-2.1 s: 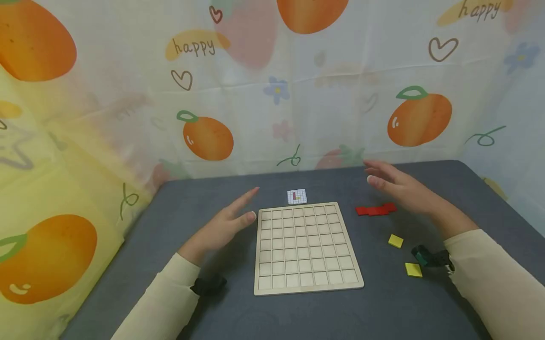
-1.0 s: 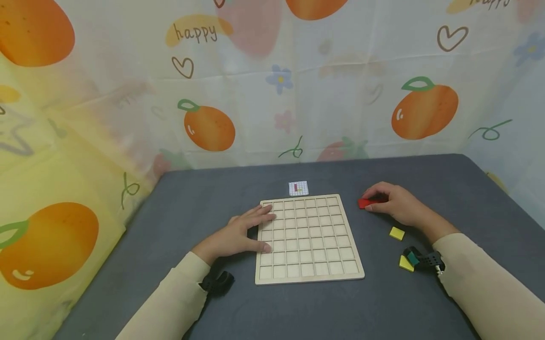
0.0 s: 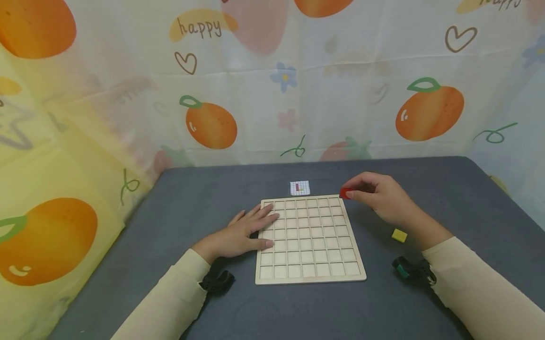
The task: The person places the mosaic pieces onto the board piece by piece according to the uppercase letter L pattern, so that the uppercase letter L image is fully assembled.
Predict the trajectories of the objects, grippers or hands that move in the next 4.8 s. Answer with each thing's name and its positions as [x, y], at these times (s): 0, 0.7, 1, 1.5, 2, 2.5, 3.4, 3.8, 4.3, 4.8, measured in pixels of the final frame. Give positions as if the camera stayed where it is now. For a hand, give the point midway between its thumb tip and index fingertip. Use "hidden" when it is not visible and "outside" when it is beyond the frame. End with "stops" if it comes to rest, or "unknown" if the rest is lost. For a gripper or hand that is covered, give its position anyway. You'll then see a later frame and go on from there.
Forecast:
red square tile: [345, 194] [308, 187] [295, 192] [291, 212] stops
right hand: [340, 193] [303, 186] [290, 190] [287, 207] [287, 210] [285, 211] [306, 175] [336, 168] [370, 167] [378, 175]

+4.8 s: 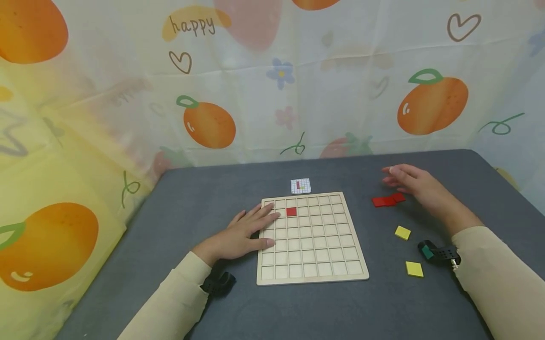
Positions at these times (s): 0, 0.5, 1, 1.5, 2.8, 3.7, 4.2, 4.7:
red square tile: [379, 202] [376, 200] [379, 198] [379, 192] [341, 198] [303, 219] [295, 215] [293, 222]
right hand: [379, 171] [369, 197] [371, 199] [373, 191] [336, 197] [298, 217] [290, 212] [289, 217]

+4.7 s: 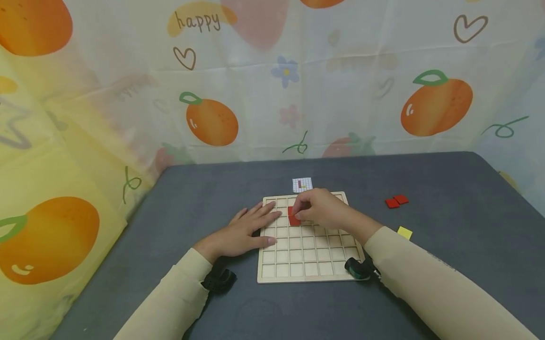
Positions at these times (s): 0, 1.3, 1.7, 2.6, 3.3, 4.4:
right hand: [290, 216] [286, 212] [292, 195] [349, 157] [387, 152] [380, 195]

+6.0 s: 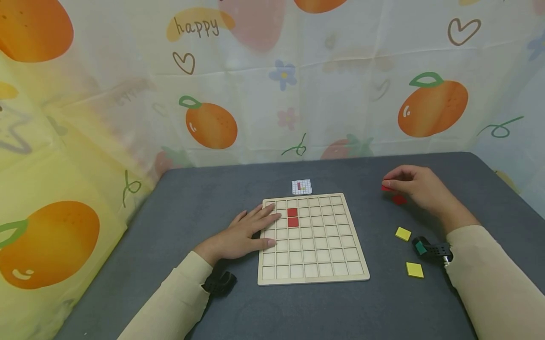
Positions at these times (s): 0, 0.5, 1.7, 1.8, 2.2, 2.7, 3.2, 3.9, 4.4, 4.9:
red square tile: [387, 187] [367, 185] [318, 206] [315, 210] [300, 223] [294, 232] stops
right hand: [377, 182] [360, 182] [313, 205] [309, 208] [296, 221] [291, 229] [291, 229] [289, 229] [286, 217] [312, 184]

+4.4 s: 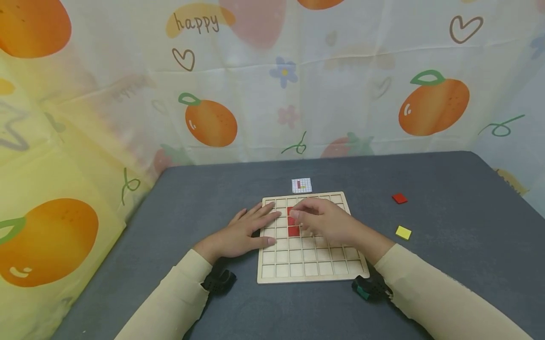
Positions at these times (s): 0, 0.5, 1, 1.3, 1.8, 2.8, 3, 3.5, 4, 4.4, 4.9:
red square tile: [400, 198] [400, 198] [400, 198] [400, 198] [400, 198] [398, 197] [400, 196] [401, 192] [388, 192] [370, 190] [344, 200]
right hand: [286, 215] [312, 182] [362, 152] [388, 150] [405, 158] [389, 196] [390, 198] [390, 195] [378, 191] [362, 190] [337, 199]

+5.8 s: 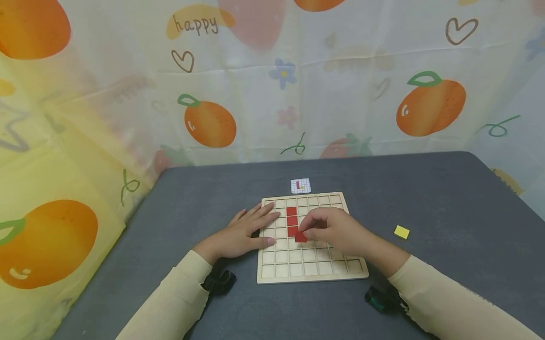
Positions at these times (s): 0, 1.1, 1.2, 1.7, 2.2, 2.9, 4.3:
right hand: [297, 233] [291, 245] [290, 246] [287, 231] [314, 204] [384, 191] [386, 229]

